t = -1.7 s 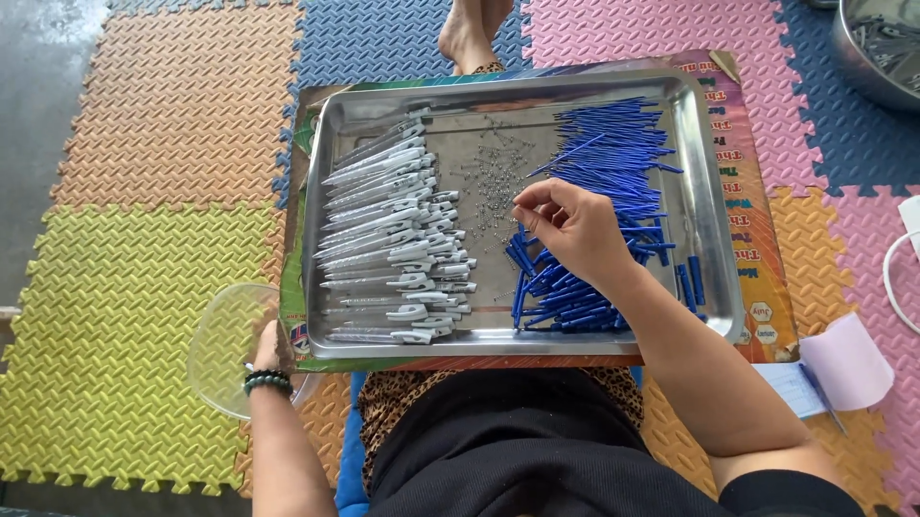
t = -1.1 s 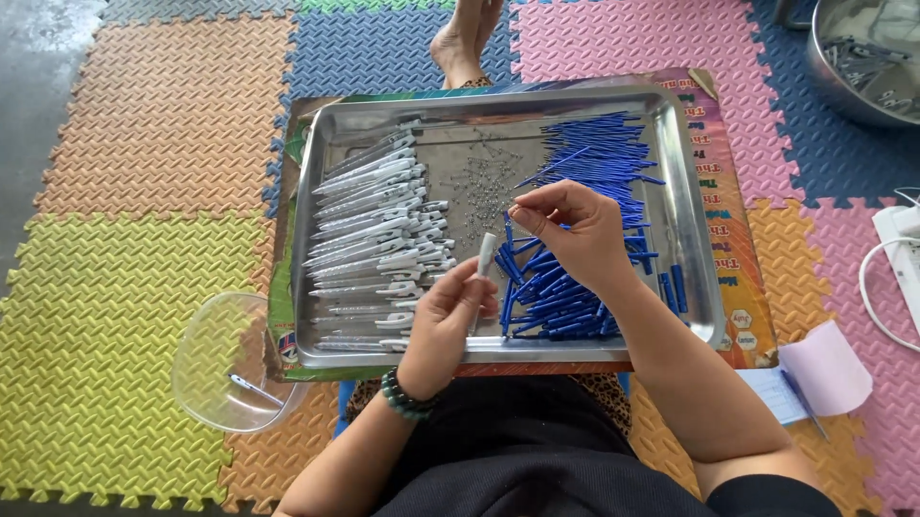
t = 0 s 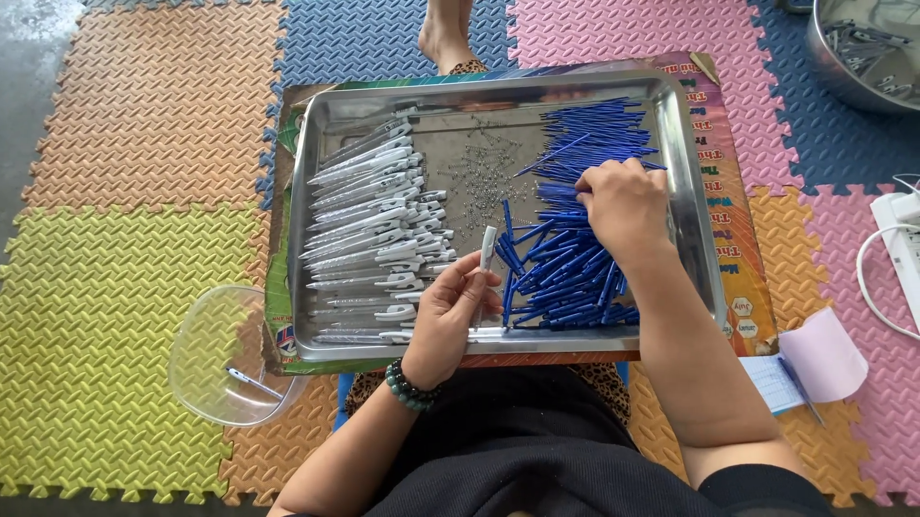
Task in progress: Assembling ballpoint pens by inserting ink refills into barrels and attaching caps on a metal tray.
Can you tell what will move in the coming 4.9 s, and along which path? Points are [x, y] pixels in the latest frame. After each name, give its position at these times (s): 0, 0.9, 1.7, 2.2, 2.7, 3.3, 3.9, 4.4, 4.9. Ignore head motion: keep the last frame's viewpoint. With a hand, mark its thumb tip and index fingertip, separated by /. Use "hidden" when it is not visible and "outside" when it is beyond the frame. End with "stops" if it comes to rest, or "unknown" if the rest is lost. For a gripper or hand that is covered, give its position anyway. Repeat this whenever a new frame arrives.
white and clear pen barrel: [483, 270] [484, 274] [499, 280] [479, 270] [490, 276] stops
blue pen plunger cap: hidden hidden hidden hidden [517, 207] [513, 209] [510, 223] [503, 230] [505, 231]
right hand: [584, 192]/[583, 190] [541, 180]/[525, 183] [543, 179]/[550, 156] [510, 258]/[511, 242] [523, 198]/[517, 171] [523, 199]/[517, 178] [519, 210]/[515, 196] [509, 221]/[505, 220] [508, 229]/[504, 228]

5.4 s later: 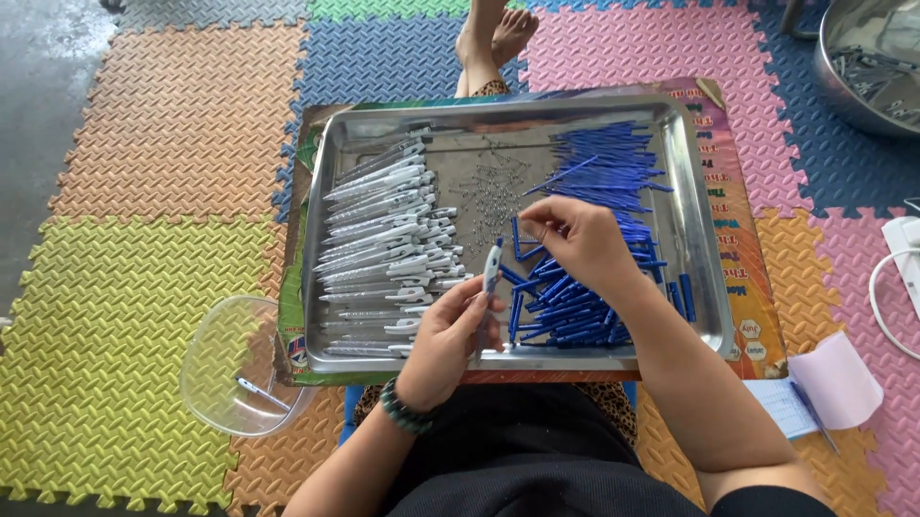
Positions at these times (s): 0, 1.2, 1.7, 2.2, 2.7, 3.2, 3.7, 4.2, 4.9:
white and clear pen barrel: [487, 290] [254, 351] stops
white and clear pen barrel: hidden hidden [385, 278] [488, 287] [494, 286] [489, 283] [493, 285] [497, 289] [501, 292]
left hand: [477, 298]/[490, 276] [367, 294]/[378, 289] [379, 292]/[394, 279] [480, 309]/[491, 287] [488, 306]/[499, 283] [482, 305]/[493, 281] [488, 306]/[497, 282] stops
right hand: [525, 228]/[520, 223] [511, 233]/[502, 223] [522, 225]/[518, 215] [525, 227]/[525, 216] [518, 238]/[513, 233] [580, 217]/[582, 220] [576, 196]/[575, 198] [540, 216]/[524, 217] [556, 203]/[554, 184]

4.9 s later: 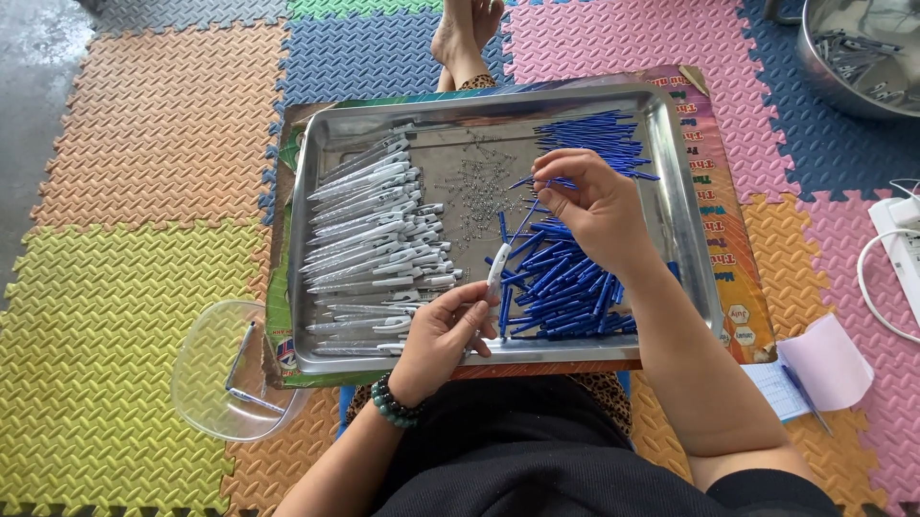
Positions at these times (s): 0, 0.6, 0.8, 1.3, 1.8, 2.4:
blue pen plunger cap: hidden hidden [526, 247] [507, 215] [506, 223] [498, 230]
right hand: [540, 195]/[537, 175] [547, 224]/[546, 218] [549, 236]/[548, 232] [513, 215]/[513, 183] [513, 215]/[506, 195] [506, 221]/[496, 216]

